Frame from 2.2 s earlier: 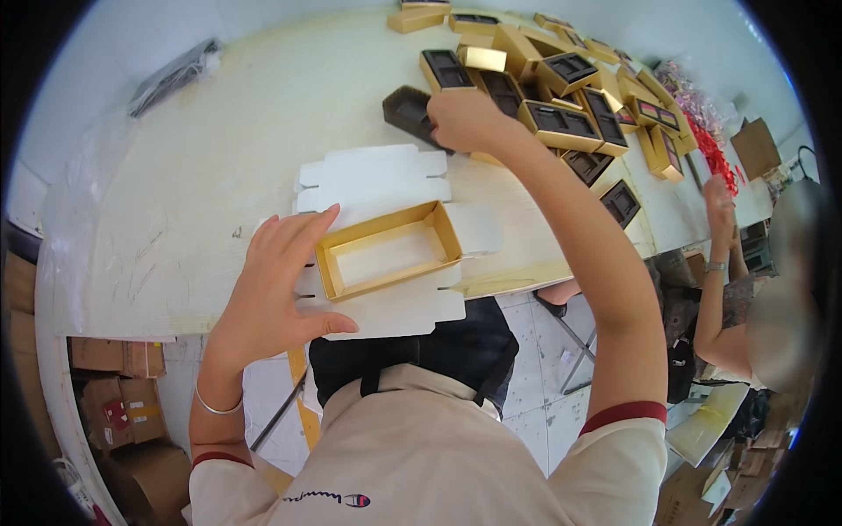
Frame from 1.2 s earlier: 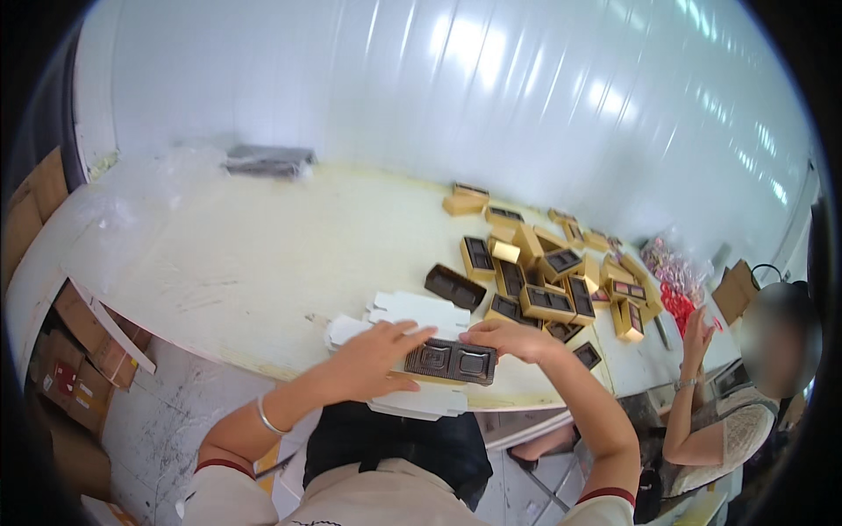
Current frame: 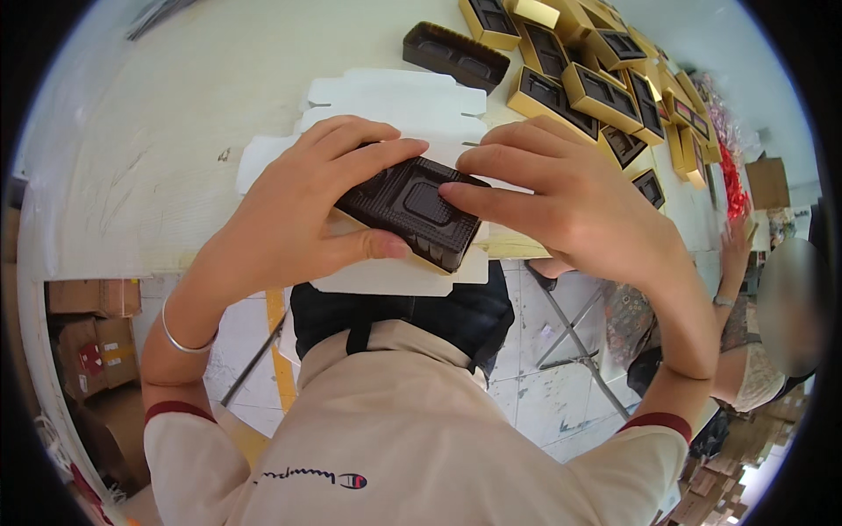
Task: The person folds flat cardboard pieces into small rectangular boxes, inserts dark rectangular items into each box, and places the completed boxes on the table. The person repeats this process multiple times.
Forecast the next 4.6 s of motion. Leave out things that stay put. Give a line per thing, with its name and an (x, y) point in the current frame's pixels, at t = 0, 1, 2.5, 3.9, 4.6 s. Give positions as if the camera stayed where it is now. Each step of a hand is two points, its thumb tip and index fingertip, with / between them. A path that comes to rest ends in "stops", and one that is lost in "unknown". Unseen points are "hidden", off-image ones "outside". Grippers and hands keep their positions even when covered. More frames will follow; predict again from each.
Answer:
gold cardboard box: (405, 221) (393, 183) (561, 32) stops
dark brown plastic tray insert: (410, 206) (396, 166) (561, 27) stops
gold cardboard box: (395, 138) (395, 138) (385, 171) (407, 215) (401, 197)
left hand: (386, 256)/(410, 146) (385, 274)/(373, 103) (358, 220)/(357, 198) (407, 172)/(433, 152) (384, 284)/(386, 249)
right hand: (505, 232)/(467, 194) (465, 229)/(457, 170) (438, 234)/(430, 209) (468, 270)/(482, 256) (464, 260)/(464, 250)

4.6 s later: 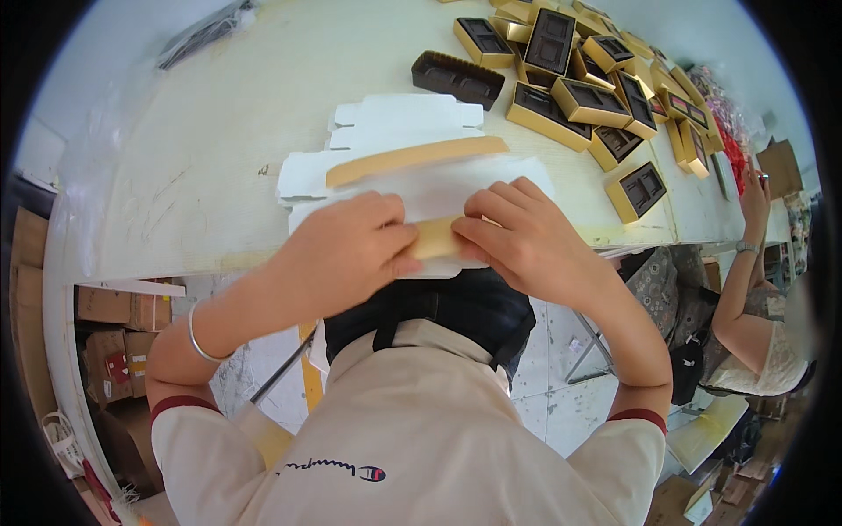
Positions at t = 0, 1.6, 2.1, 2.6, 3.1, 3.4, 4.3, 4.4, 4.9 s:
gold cardboard box: (421, 200) (425, 186) (413, 183) (400, 186) stops
left hand: (407, 270)/(408, 240) (396, 268)/(392, 238) (407, 253)/(397, 249) (402, 248)/(388, 245) (407, 253)/(399, 242) (396, 257)/(407, 228) (392, 261)/(391, 246) (386, 252)/(384, 233) (395, 263)/(400, 227)
right hand: (476, 250)/(475, 239) (424, 259)/(439, 230) (461, 257)/(459, 209) (565, 287)/(578, 155) (437, 257)/(433, 227) (429, 244)/(432, 232) (414, 267)/(431, 227) (409, 230)/(426, 201) (443, 261)/(445, 222)

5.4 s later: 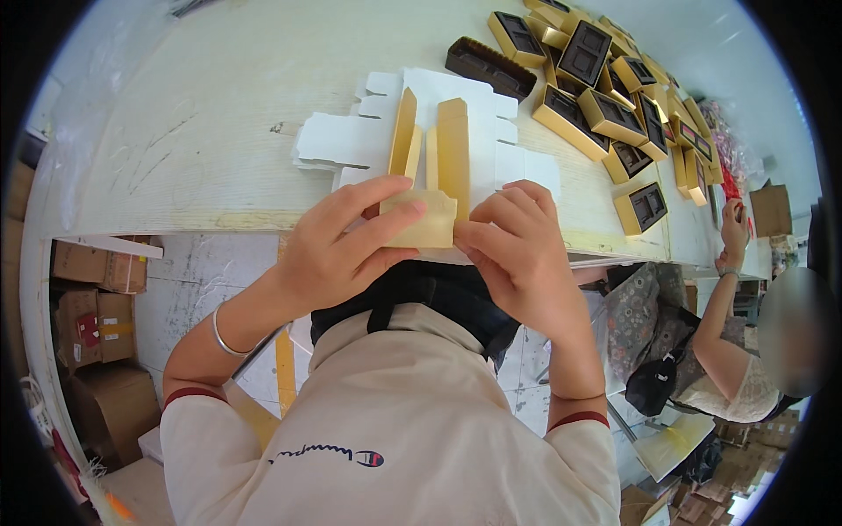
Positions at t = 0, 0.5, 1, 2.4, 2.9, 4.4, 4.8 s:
gold cardboard box: (426, 168) (427, 170) (413, 162) (439, 190) (421, 181) (431, 181) (435, 162)
left hand: (405, 248)/(418, 206) (407, 240)/(422, 210) (405, 238)/(412, 223) (364, 180)/(369, 157) (402, 96)/(393, 84) (394, 249)/(411, 217) (434, 230)/(424, 222)
right hand: (468, 245)/(459, 233) (453, 256)/(452, 221) (446, 245)/(451, 231) (510, 220)/(483, 184) (484, 213)/(468, 186) (492, 226)/(472, 212) (459, 235)/(457, 213)

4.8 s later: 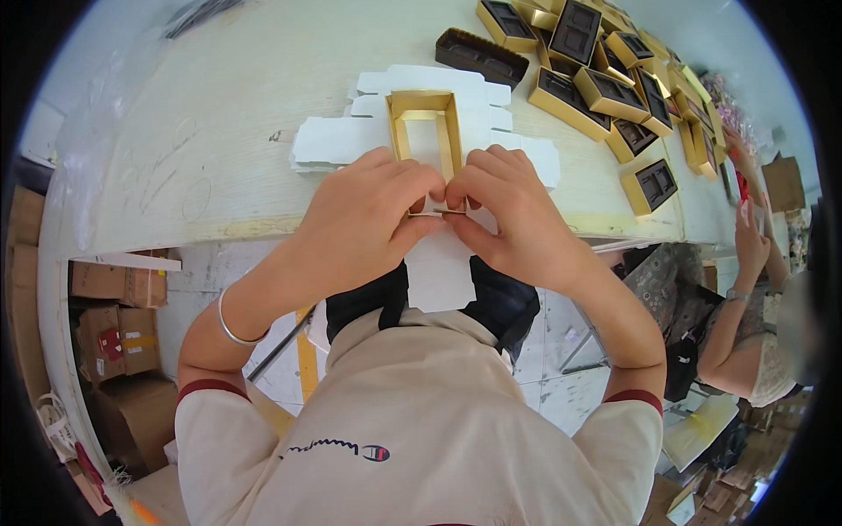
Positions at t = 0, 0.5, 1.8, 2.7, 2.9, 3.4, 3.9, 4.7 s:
gold cardboard box: (428, 155) (424, 160) (440, 160) (435, 166) (437, 167) (422, 151) (472, 150) (477, 165)
dark brown plastic tray insert: hidden hidden hidden hidden hidden (478, 54) outside (498, 158)
left hand: (433, 222)/(422, 215) (412, 210)/(414, 208) (424, 234)/(406, 186) (386, 222)/(389, 145) (391, 220)/(392, 154) (403, 109)/(412, 61) (441, 109)/(430, 97) (441, 207)/(424, 116)
right hand: (459, 225)/(454, 203) (447, 232)/(465, 185) (510, 117)/(502, 87) (488, 203)/(471, 98) (489, 195)/(471, 101) (516, 70)/(519, 74) (578, 14)/(573, 24) (556, 121)/(556, 121)

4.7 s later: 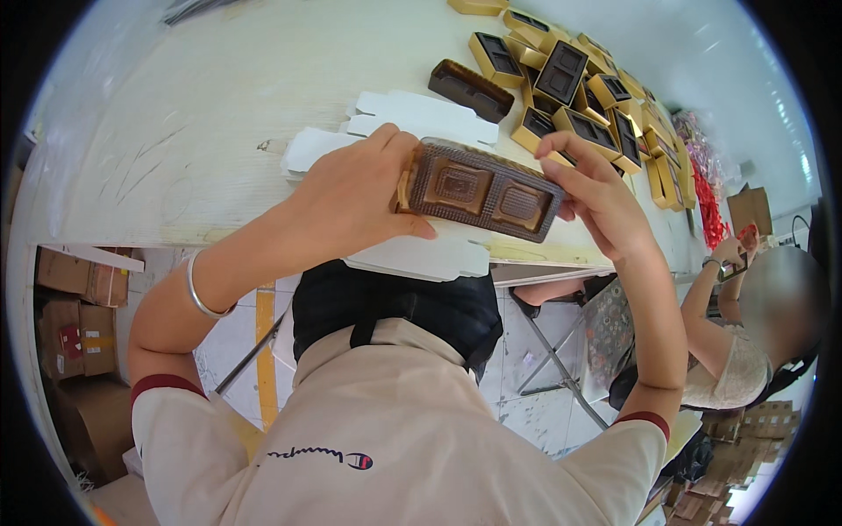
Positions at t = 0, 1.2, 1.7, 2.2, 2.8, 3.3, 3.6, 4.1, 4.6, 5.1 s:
gold cardboard box: (460, 195) (462, 191) (456, 188) (442, 185) (444, 192) (435, 181) (449, 182) (620, 126) stops
dark brown plastic tray insert: (483, 191) (466, 177) (463, 175) (451, 173) (454, 183) (447, 173) (459, 176) (626, 121) stops
left hand: (425, 232)/(417, 143) (409, 207)/(453, 139) (403, 200)/(453, 138) (405, 189)/(449, 135) (396, 198)/(446, 131) (395, 199)/(440, 116) (401, 202)/(438, 131) (358, 238)/(386, 174) (358, 260)/(363, 222) (387, 210)/(394, 191)
right hand: (541, 161)/(540, 161) (509, 214)/(505, 166) (521, 214)/(501, 171) (504, 205)/(480, 180) (449, 274)/(477, 170) (448, 233)/(469, 163) (458, 230)/(471, 161) (622, 126)/(638, 105) (452, 275)/(473, 240) (462, 222)/(464, 210)

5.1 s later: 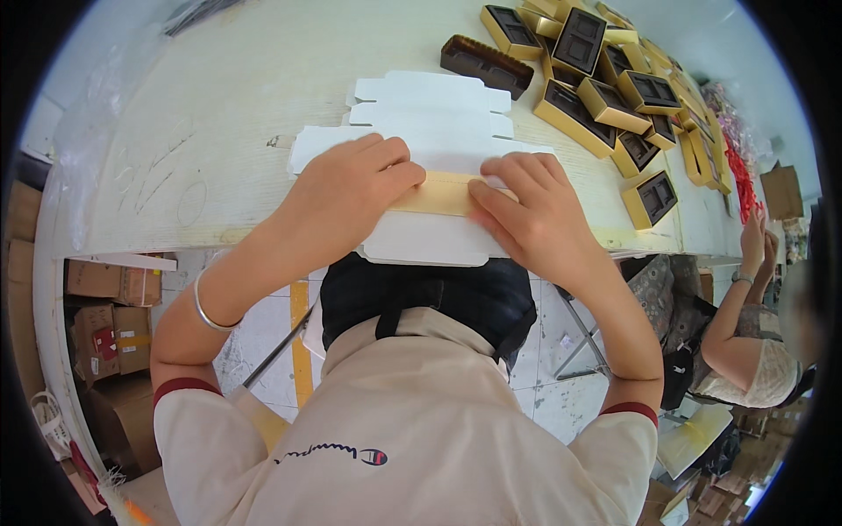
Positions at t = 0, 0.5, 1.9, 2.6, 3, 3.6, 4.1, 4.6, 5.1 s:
gold cardboard box: (432, 158) (435, 142) (450, 157) (438, 140) (430, 143) (438, 179) (440, 160) stops
left hand: (401, 197)/(406, 177) (399, 170)/(402, 164) (441, 151)/(455, 100) (403, 182)/(419, 165) (394, 115)/(390, 107) (403, 257)/(424, 217) (432, 239)/(423, 206) (435, 229)/(415, 221) (441, 241)/(432, 204)
right hand: (482, 206)/(483, 192) (490, 175)/(482, 167) (493, 194)/(507, 186) (483, 184)/(476, 172) (479, 167)/(479, 162) (478, 236)/(467, 211) (443, 226)/(441, 218) (496, 277)/(473, 215) (450, 242)/(462, 227)

